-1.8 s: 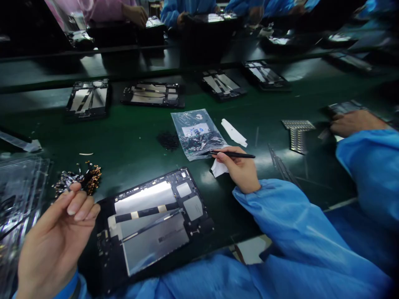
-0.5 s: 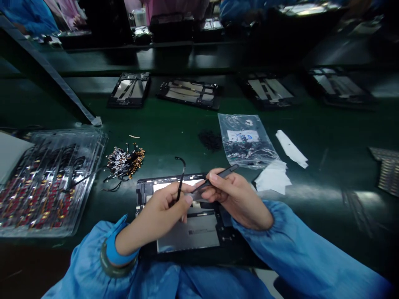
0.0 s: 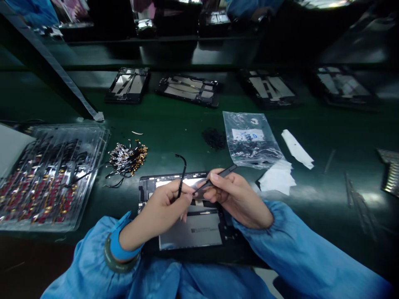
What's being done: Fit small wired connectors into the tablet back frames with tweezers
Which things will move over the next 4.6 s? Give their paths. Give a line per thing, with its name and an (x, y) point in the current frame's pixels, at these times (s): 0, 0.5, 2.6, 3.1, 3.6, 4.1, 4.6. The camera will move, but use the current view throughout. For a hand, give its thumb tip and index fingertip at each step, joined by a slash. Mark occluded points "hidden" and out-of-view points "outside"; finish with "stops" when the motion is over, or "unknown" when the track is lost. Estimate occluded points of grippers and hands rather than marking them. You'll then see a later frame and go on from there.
black tweezers: (215, 179) (218, 165) (195, 191) hidden hidden hidden hidden
thin black flex cable connector: (182, 174) (162, 165) hidden hidden (194, 180) (197, 181) (198, 181)
left hand: (197, 195)/(196, 198) (172, 178)/(176, 179) (45, 238)/(59, 220) (151, 193)/(157, 184) (173, 190)/(187, 184) stops
right hand: (208, 175)/(207, 182) (200, 164)/(202, 167) (201, 184)/(191, 176) (195, 188)/(188, 180) (202, 190)/(194, 184) (218, 188)/(205, 183) (218, 188)/(206, 183)

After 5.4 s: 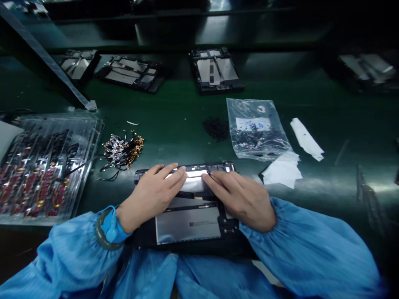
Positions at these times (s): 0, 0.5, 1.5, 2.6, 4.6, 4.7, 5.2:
black tweezers: hidden hidden (339, 200) (277, 202) hidden (334, 196) (234, 173)
black tablet frame with silver panel: (187, 207) (187, 207) (203, 185) (154, 170) (217, 219) (194, 212) (191, 213)
thin black flex cable connector: (196, 174) (197, 174) (176, 156) hidden (193, 169) (194, 178) (195, 183)
black foam sheet: hidden hidden hidden (224, 208) hidden (245, 237) (245, 237)
left hand: (174, 186)/(185, 177) (174, 183)/(187, 176) (161, 151)/(150, 162) (193, 197)/(178, 204) (176, 164)/(179, 170) (180, 173)/(181, 170) (186, 189)/(187, 186)
right hand: (218, 182)/(205, 176) (226, 185)/(213, 176) (311, 187)/(251, 185) (246, 195)/(234, 186) unknown

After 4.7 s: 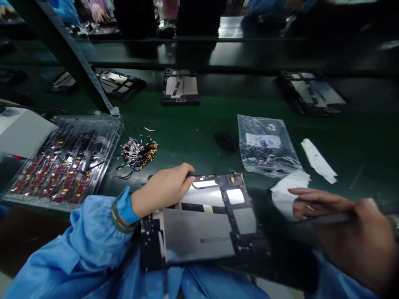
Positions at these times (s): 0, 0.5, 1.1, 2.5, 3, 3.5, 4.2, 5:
black tweezers: (343, 217) (243, 183) (226, 183) (250, 162) (126, 190) outside hidden outside
black tablet frame with silver panel: (199, 219) (198, 219) (196, 209) stops
black tablet frame with silver panel: (181, 86) (181, 86) (181, 86) hidden (94, 146) (73, 161) (81, 154) (81, 154)
left hand: (191, 178)/(191, 176) (196, 194)/(196, 192) (194, 195)/(195, 194) unknown
right hand: (348, 191)/(299, 198) (216, 182)/(216, 175) (203, 182)/(203, 180) (238, 159)/(230, 164) unknown

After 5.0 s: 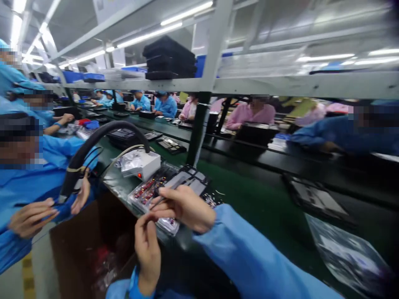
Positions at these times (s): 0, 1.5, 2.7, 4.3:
black tweezers: (165, 199) (321, 261) (328, 261) outside
left hand: (151, 222)/(150, 215) (291, 259)/(282, 255) (282, 270)/(279, 255) (282, 273)/(280, 253)
right hand: (158, 190)/(153, 202) (309, 247)/(297, 251) (304, 245)/(300, 251) outside

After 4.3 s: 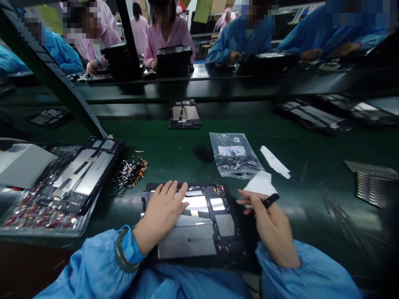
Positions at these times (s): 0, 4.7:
black tweezers: (263, 203) (245, 194)
black tablet frame with silver panel: (81, 174) (177, 197)
left hand: (185, 203)/(184, 186) (134, 197)/(124, 184)
right hand: (251, 193)/(240, 191) (228, 192)/(227, 187)

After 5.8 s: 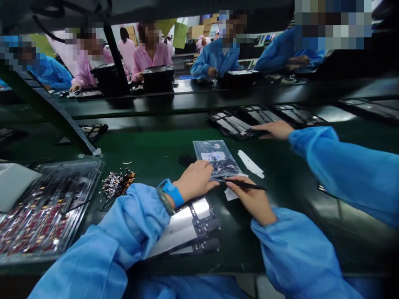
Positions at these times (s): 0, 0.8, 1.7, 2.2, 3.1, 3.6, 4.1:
black tweezers: (244, 184) (238, 182) (208, 191) (200, 172) (177, 177) (176, 182) (148, 222)
thin black flex cable connector: hidden hidden hidden hidden (97, 201) (116, 202) (142, 197)
left hand: (216, 184)/(214, 173) (215, 175)/(213, 176) (197, 212)/(196, 207) (155, 214)/(157, 203) (88, 204)/(89, 200) (112, 200)/(118, 198) (149, 208)/(158, 204)
right hand: (227, 182)/(228, 179) (224, 180)/(223, 179) (201, 189)/(203, 194) (183, 175)/(186, 177) (163, 182)/(165, 184) (168, 185)/(157, 184) (151, 204)/(146, 201)

